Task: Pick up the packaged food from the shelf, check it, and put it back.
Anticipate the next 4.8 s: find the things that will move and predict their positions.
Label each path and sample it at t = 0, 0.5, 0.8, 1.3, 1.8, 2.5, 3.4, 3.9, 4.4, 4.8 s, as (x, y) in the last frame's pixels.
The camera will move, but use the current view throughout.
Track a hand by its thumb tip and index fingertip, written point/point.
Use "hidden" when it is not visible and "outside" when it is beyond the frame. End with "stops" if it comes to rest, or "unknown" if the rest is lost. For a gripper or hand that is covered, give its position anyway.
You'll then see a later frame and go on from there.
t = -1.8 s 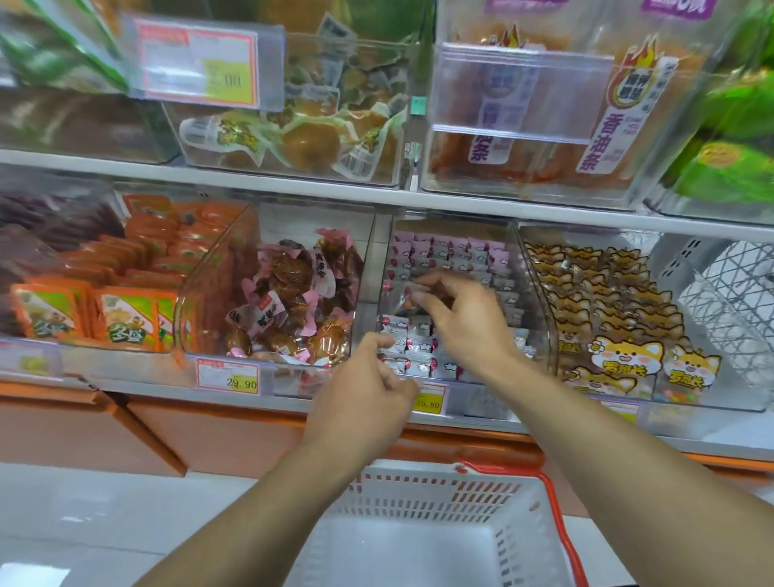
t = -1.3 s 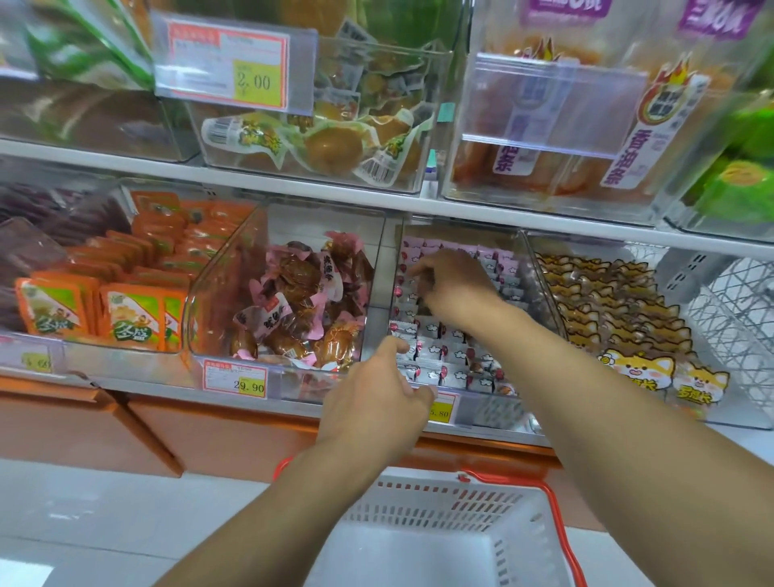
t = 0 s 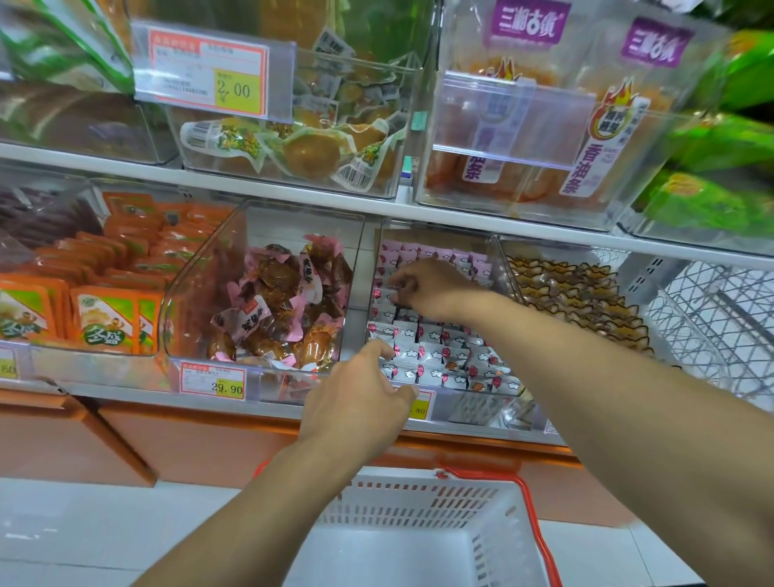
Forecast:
small silver snack packet: (388, 290) (411, 268) (423, 325) (436, 356) (438, 354) (440, 351) (428, 356) (427, 364) (438, 308) (400, 277)
left hand: (416, 377)/(395, 346) (384, 345)/(378, 342) (390, 325)/(386, 325) (396, 343)/(388, 349) (370, 355)/(382, 355) (372, 356)/(384, 344) (364, 360)/(381, 361) (372, 360)/(387, 368) (380, 342)/(390, 353) (429, 371)/(428, 368)
right hand: (394, 292)/(385, 284) (441, 247)/(441, 245) (467, 326)/(465, 327) (486, 349)/(479, 360) (502, 347)/(480, 347) (476, 374)/(481, 341) (496, 355)/(478, 351) (448, 384)/(455, 339) (456, 310)/(464, 295) (398, 278)/(410, 259)

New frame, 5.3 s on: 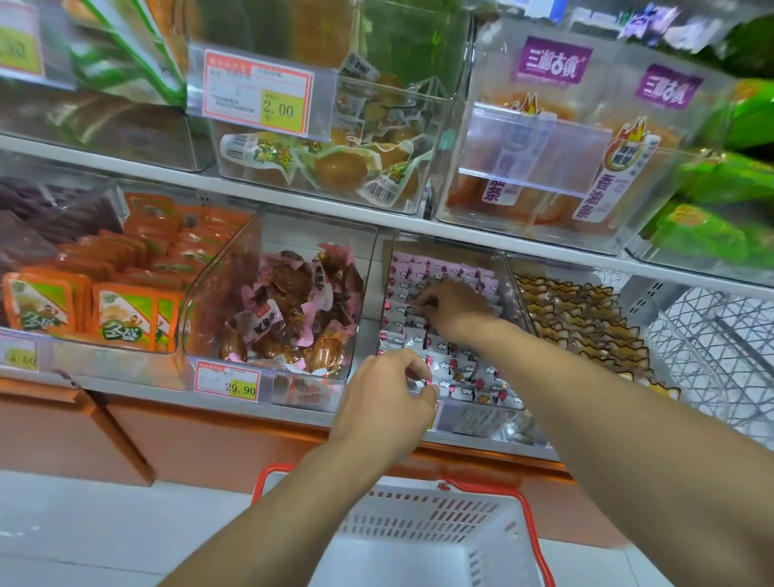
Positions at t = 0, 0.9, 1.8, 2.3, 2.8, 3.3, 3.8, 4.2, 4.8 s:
small silver snack packet: (417, 310) (447, 357) (435, 375) (453, 377) (441, 385) (452, 382) (479, 320) (431, 295) hidden
left hand: (434, 380)/(430, 377) (411, 349)/(408, 352) (381, 357)/(388, 359) (417, 368)/(422, 355) (414, 354)/(415, 362) (429, 374)/(423, 374) (430, 381)/(422, 367) (436, 386)/(424, 365) (436, 385)/(424, 362)
right hand: (421, 306)/(414, 307) (493, 363)/(485, 365) (471, 409)/(480, 352) (485, 375)/(481, 353) (491, 376)/(474, 354) (475, 379)/(471, 361) (493, 323)/(508, 311) (441, 302)/(446, 287) (443, 309)/(422, 297)

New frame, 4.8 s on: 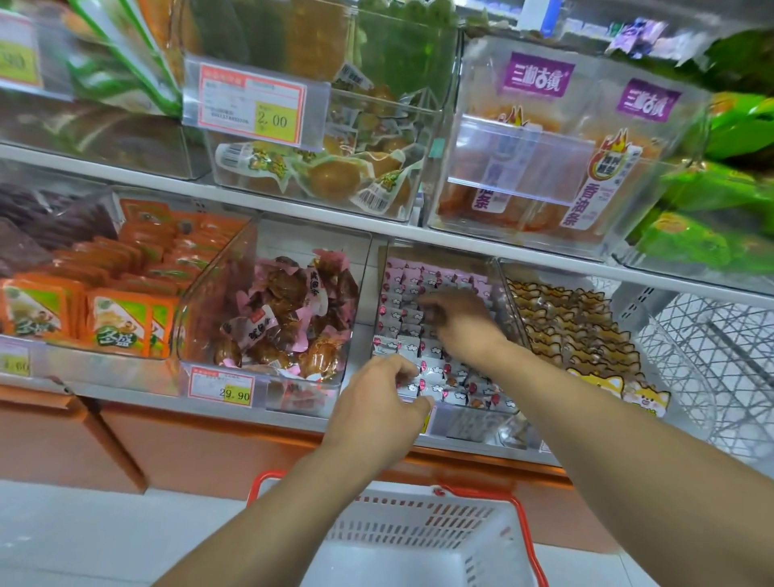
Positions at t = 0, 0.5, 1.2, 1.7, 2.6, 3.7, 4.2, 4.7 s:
small silver snack packet: (429, 315) (444, 300) (456, 382) (437, 376) (453, 392) (454, 385) (477, 323) (444, 306)
left hand: (430, 389)/(418, 367) (433, 388)/(420, 366) (428, 370)/(423, 372) (393, 356)/(395, 371) (390, 381)/(421, 371) (415, 370)/(410, 395) (421, 388)/(416, 392) (428, 398)/(418, 391)
right hand: (437, 314)/(416, 302) (466, 291)/(457, 287) (497, 375)/(493, 373) (494, 372)/(487, 345) (486, 390)/(475, 372) (476, 395)/(470, 369) (477, 329)/(496, 311) (445, 314)/(448, 287)

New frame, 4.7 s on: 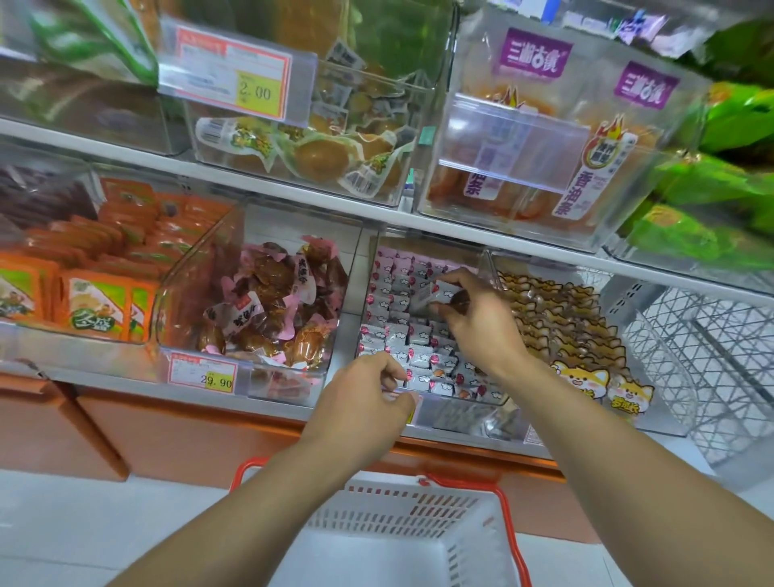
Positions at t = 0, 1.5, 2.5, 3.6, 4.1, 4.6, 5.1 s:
small silver snack packet: hidden (444, 351) (434, 364) (436, 385) (423, 387) (480, 316) (447, 313)
left hand: (415, 388)/(404, 381) (405, 347)/(404, 342) (382, 359)/(393, 358) (425, 377)/(414, 371) (394, 358)/(407, 388) (420, 381)/(415, 365) (436, 412)/(437, 379)
right hand: (434, 304)/(438, 277) (482, 355)/(472, 351) (481, 372)/(475, 357) (476, 358)/(444, 392) (458, 389)/(454, 359) (491, 321)/(509, 303) (461, 321)/(436, 301)

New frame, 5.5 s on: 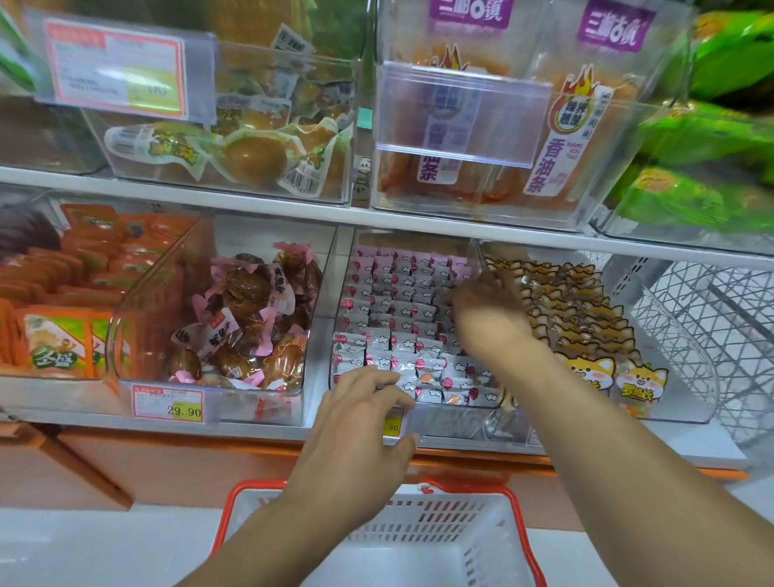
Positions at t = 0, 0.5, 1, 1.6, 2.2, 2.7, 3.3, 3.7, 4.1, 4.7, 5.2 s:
small silver snack packet: hidden (473, 282) (413, 372) (404, 375) (422, 391) (413, 405) (430, 382) (484, 297) (456, 308) hidden hidden
small silver snack packet: hidden hidden hidden hidden hidden hidden hidden hidden hidden (477, 295) (447, 369)
left hand: (420, 431)/(424, 401) (408, 404)/(407, 378) (340, 369)/(353, 368) (333, 379)/(349, 371) (395, 396)/(397, 369) (375, 377)/(382, 390) (392, 401)/(383, 378) (425, 404)/(420, 379) (438, 430)/(439, 393) (434, 428)/(440, 403) (383, 381)/(392, 379)
right hand: (472, 316)/(448, 304) (503, 279)/(504, 275) (470, 371)/(464, 375) (458, 401)/(465, 333) (451, 375)/(440, 388) (429, 428)/(422, 374) (478, 345)/(457, 365) (484, 298)/(509, 284) (459, 315)/(449, 307) (488, 301)/(479, 290) (491, 354)/(482, 356)

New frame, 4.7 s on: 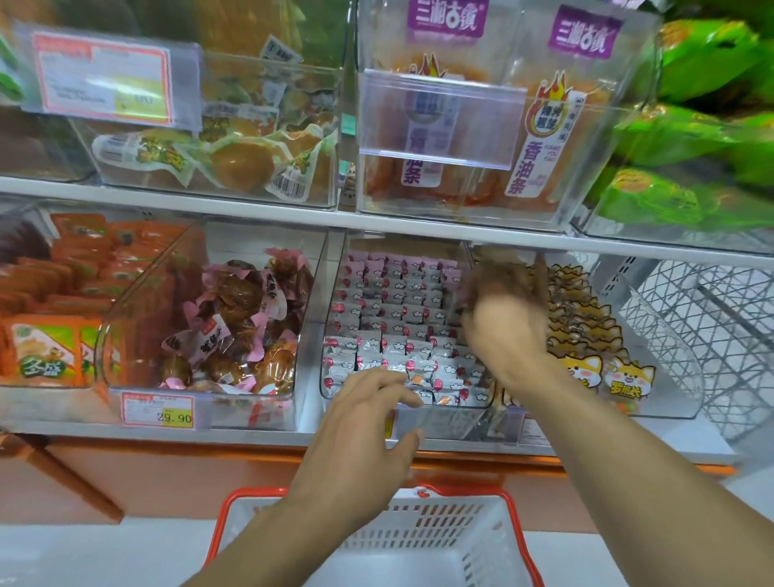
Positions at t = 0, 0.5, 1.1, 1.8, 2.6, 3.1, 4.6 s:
small silver snack packet: (466, 297) (436, 369) (428, 381) (435, 385) (421, 396) (438, 373) hidden
left hand: (425, 428)/(430, 404) (373, 383)/(382, 381) (367, 402)/(384, 417) (401, 397)/(405, 374) (375, 373)/(392, 402) (395, 397)/(408, 394) (434, 434)/(431, 382)
right hand: (477, 302)/(468, 292) (479, 354)/(471, 356) (481, 366)/(470, 354) (454, 381)/(447, 363) (433, 423)/(426, 383) (456, 369)/(451, 358) (472, 303)/(461, 287)

